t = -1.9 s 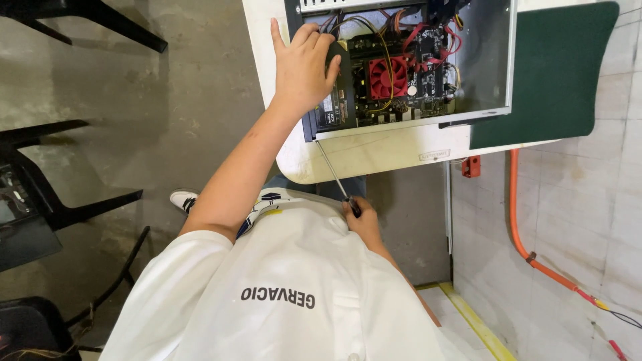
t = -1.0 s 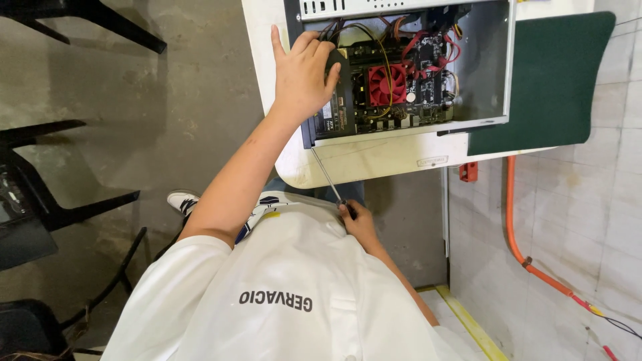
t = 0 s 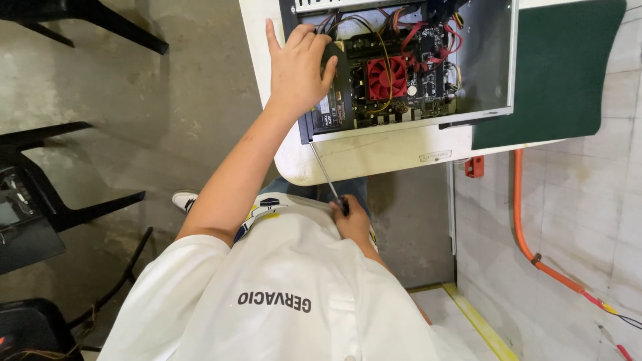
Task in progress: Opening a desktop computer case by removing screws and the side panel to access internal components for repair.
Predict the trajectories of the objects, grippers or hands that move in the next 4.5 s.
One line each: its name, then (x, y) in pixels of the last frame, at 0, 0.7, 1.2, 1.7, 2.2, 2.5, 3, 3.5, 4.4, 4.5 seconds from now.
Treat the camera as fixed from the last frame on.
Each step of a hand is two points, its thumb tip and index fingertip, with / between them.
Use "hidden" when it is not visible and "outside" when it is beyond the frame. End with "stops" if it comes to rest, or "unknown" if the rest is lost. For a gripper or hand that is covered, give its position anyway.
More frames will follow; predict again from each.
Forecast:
right hand: (332, 204)/(339, 201) (332, 199)/(333, 203) (325, 204)/(337, 200) (335, 196)/(324, 205) (333, 210)/(329, 197) (332, 199)/(339, 195) (343, 206)/(341, 185) (333, 204)/(338, 198) (337, 196)/(325, 203) (335, 192)/(325, 203)

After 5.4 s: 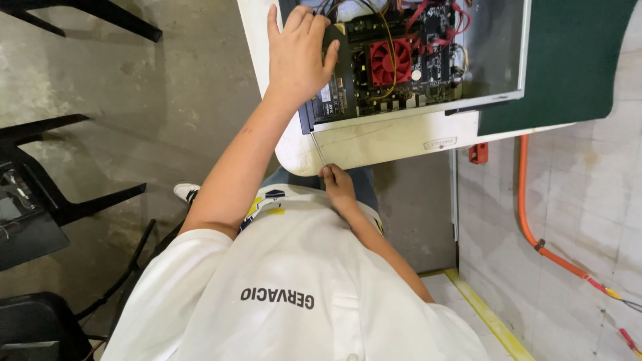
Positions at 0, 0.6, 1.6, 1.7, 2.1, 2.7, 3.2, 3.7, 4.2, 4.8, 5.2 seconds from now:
long screwdriver with black and clear handle: (330, 172) (327, 189) (315, 184) (320, 186) (313, 186) (314, 183) (318, 183) (319, 182) (324, 181) (324, 184) (317, 182)
left hand: (336, 40)/(326, 28) (297, 180)/(291, 178) (319, 204)/(319, 201) (312, 205)/(334, 203) (316, 209)/(316, 205) (305, 216)/(314, 209) (314, 221)/(322, 209) (318, 209)/(334, 210) (331, 203)/(334, 198) (333, 205)/(326, 199) (326, 207)/(320, 206)
right hand: (325, 167)/(320, 176) (322, 164)/(314, 178) (313, 45)/(297, 27) (317, 46)/(298, 29) (314, 43)/(303, 18) (313, 46)/(303, 22) (313, 48)/(303, 22) (312, 51)/(303, 27) (314, 50)/(304, 27) (311, 34)/(308, 14) (314, 23)/(314, 23)

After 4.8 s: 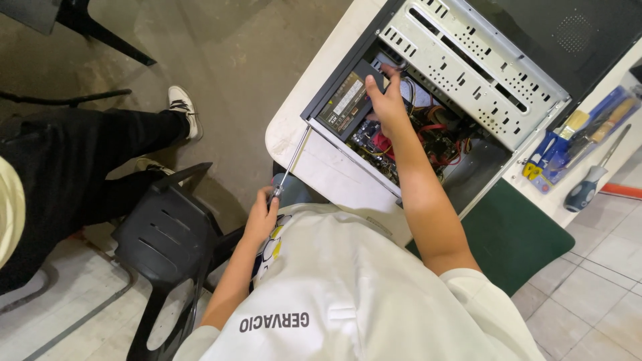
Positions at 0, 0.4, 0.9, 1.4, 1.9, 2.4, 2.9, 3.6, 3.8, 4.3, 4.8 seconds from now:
long screwdriver with black and clear handle: (284, 178) (280, 173) (279, 174) (277, 175) (274, 176) (291, 192) (342, 195) (347, 196) (354, 197) (507, 248) (570, 188)
left hand: (275, 198)/(274, 191) (268, 195)/(265, 192) (273, 195)/(265, 190) (273, 197)/(255, 189) (265, 198)/(254, 192) (277, 219)/(261, 202) (324, 213)/(314, 192) (331, 218)/(315, 202) (336, 219)/(321, 202) (464, 255)/(481, 235) (384, 171)/(391, 160)
right hand: (370, 74)/(381, 65) (378, 73)/(379, 76) (376, 71)/(379, 71) (376, 70)/(378, 69) (378, 70)/(380, 69) (350, 177)/(351, 142) (553, 191)/(568, 191) (511, 173)/(503, 169) (509, 169)/(513, 161) (502, 252)/(485, 233) (545, 200)/(571, 188)

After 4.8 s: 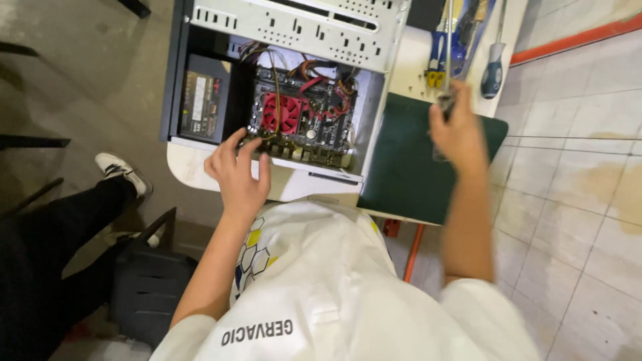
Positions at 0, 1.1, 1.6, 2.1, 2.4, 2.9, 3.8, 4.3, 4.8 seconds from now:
long screwdriver with black and clear handle: (446, 85) hidden hidden (381, 20) outside outside outside outside outside
left hand: (264, 155)/(261, 142) (358, 56)/(356, 60) (354, 57)/(357, 59) (350, 58)/(353, 59) (384, 11)/outside (410, 10)/outside (398, 49)/outside (399, 17)/outside (407, 25)/outside

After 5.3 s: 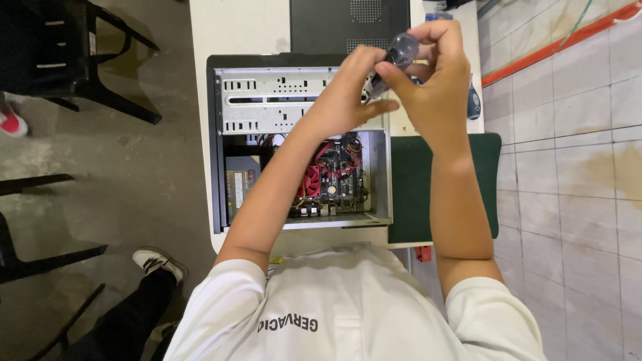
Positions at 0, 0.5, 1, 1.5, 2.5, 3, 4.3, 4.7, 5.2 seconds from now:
long screwdriver with black and clear handle: (375, 84) (382, 88) (381, 90) (382, 87) (391, 85) (388, 95) (389, 90) (384, 95) (387, 103)
left hand: (399, 105)/(394, 68) (398, 107)/(385, 81) (396, 103)/(386, 88) (396, 102)/(386, 85) (392, 101)/(382, 83) (395, 108)/(381, 90) (389, 104)/(375, 88) (348, 121)/(356, 113) (353, 125)/(355, 122)
right hand: (375, 62)/(411, 42) (387, 65)/(425, 44) (393, 69)/(415, 44) (388, 67)/(415, 34) (381, 59)/(426, 32) (390, 62)/(433, 44) (377, 63)/(419, 49) (414, 64)/(429, 16) (457, 75)/(421, 22)

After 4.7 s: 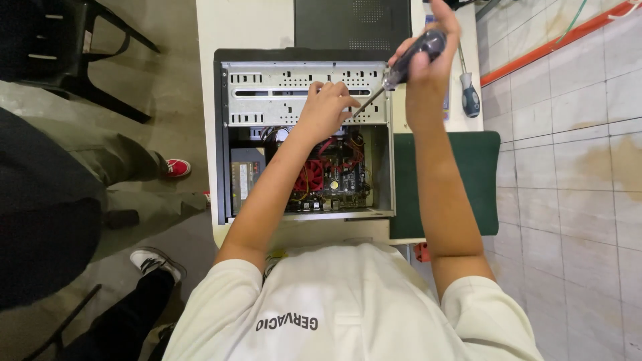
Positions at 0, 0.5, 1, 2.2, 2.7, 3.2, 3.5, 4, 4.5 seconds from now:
long screwdriver with black and clear handle: (388, 82) (391, 88) (388, 86) (390, 88) (391, 81) (391, 82) (388, 76) (393, 75) (398, 72)
right hand: (417, 51)/(432, 5) (460, 58)/(425, 9) (437, 64)/(410, 35) (423, 81)/(433, 39) (410, 41)/(429, 43) (453, 75)/(429, 13) (427, 54)/(401, 24) (437, 50)/(425, 16) (455, 40)/(419, 2)

